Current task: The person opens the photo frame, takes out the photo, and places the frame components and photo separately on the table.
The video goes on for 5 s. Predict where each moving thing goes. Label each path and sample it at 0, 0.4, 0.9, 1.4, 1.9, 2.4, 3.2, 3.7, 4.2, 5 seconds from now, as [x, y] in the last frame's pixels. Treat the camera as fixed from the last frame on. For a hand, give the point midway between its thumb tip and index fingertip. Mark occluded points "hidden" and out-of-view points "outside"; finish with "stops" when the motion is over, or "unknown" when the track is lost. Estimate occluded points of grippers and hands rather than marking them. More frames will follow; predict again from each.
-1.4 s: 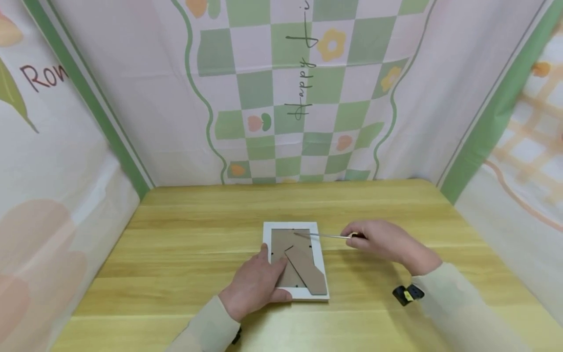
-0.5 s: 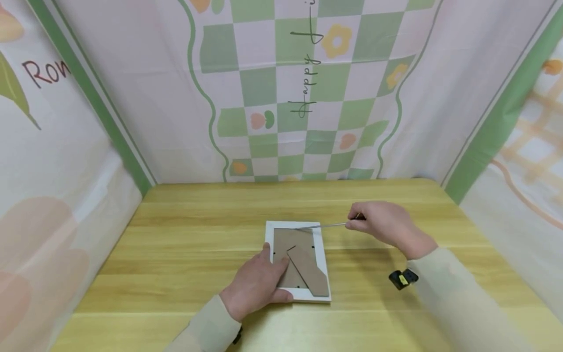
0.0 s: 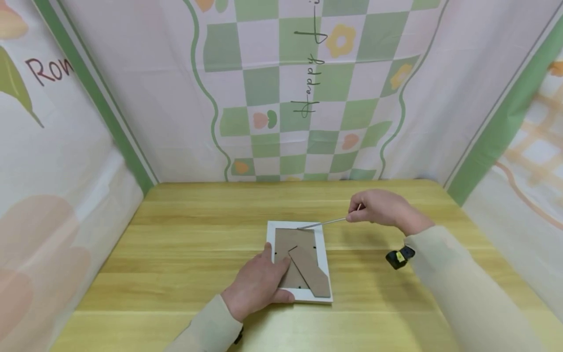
right hand: [361, 220] [361, 219] [363, 227] [360, 222] [358, 213] [359, 212] [368, 229] [364, 229] stops

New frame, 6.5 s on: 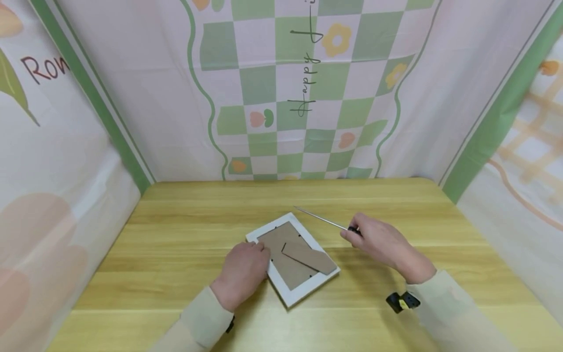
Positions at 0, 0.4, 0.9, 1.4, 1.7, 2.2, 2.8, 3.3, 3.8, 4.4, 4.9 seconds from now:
black-handled screwdriver: [338, 226] [337, 226] [337, 228] [337, 228] [337, 229] [336, 230] [335, 231] [335, 232] [334, 235] [330, 239] [327, 245]
left hand: [272, 261] [267, 269] [269, 269] [270, 274] [272, 275] [275, 277] [278, 276] [284, 275] [279, 255] [279, 263] [280, 253]
right hand: [359, 235] [358, 235] [357, 236] [358, 237] [358, 238] [357, 239] [356, 239] [356, 240] [354, 241] [347, 243] [345, 249]

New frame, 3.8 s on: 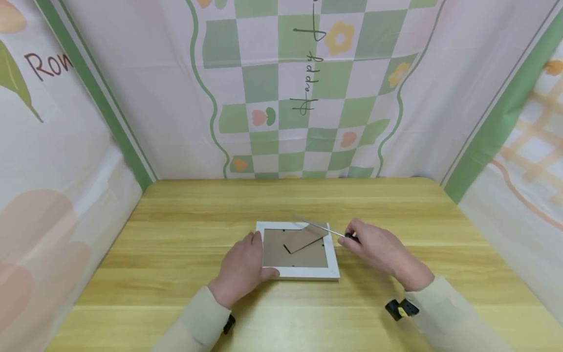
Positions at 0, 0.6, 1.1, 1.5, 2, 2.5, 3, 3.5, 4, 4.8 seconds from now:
black-handled screwdriver: [335, 234] [331, 238] [329, 244] [326, 247] [326, 247] [326, 238] [327, 236] [328, 239] [328, 238] [327, 225]
right hand: [355, 240] [348, 242] [347, 248] [345, 254] [344, 254] [348, 241] [350, 238] [349, 243] [349, 240] [352, 225]

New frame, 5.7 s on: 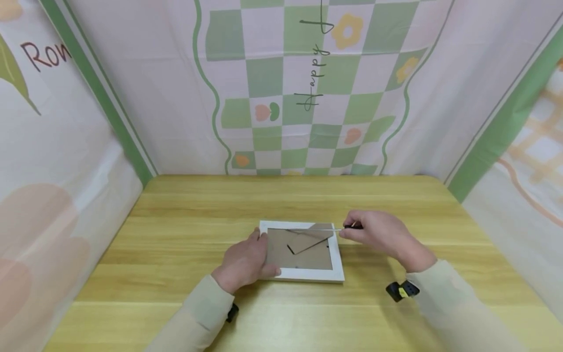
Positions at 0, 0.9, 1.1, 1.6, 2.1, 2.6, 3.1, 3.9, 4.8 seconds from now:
black-handled screwdriver: [332, 230] [331, 222] [331, 222] [337, 223] [334, 226] [336, 226] [340, 220] stops
left hand: [284, 254] [284, 254] [284, 254] [284, 254] [284, 254] [284, 254] [280, 261] [281, 265] [278, 250]

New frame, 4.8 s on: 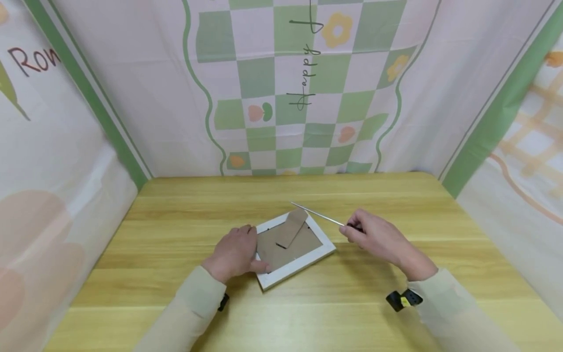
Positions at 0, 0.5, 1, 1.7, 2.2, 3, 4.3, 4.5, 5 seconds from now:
black-handled screwdriver: [334, 221] [334, 223] [334, 225] [335, 225] [335, 226] [333, 229] [326, 235] [325, 239] [325, 239]
left hand: [274, 250] [271, 256] [268, 267] [274, 281] [277, 282] [281, 252] [283, 265] stops
right hand: [355, 230] [355, 232] [354, 232] [356, 234] [356, 234] [355, 236] [344, 242] [344, 246] [343, 248]

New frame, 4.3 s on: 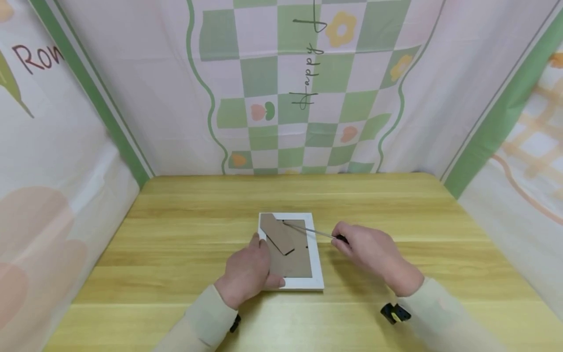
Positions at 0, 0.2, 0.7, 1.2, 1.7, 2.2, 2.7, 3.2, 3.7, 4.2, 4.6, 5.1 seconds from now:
black-handled screwdriver: [327, 235] [327, 239] [326, 239] [327, 228] [326, 220] [329, 227] [327, 229] [327, 226] [326, 217] stops
right hand: [346, 242] [346, 246] [345, 248] [346, 233] [347, 222] [348, 232] [347, 235] [350, 229] [350, 218] [351, 211] [350, 216] [349, 218]

